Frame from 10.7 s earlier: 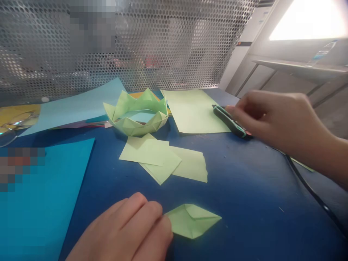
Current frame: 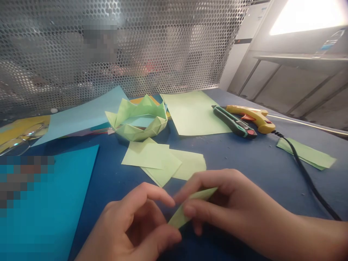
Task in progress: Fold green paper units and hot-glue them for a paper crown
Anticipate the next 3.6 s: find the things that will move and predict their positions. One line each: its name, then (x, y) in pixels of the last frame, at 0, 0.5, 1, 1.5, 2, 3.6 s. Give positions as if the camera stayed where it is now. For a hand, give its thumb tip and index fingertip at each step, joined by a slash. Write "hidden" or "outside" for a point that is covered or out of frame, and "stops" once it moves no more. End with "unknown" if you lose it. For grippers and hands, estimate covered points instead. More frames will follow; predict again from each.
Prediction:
folded green paper unit: (190, 206) (201, 133) (196, 150) stops
small green paper square: (164, 169) (164, 169) (164, 169) (165, 168) (159, 176) (162, 179)
right hand: (175, 213)/(174, 204) (202, 135)/(194, 127) (200, 150)/(201, 156) (187, 176)/(175, 160) (189, 229)/(172, 193) (206, 207)/(197, 219)

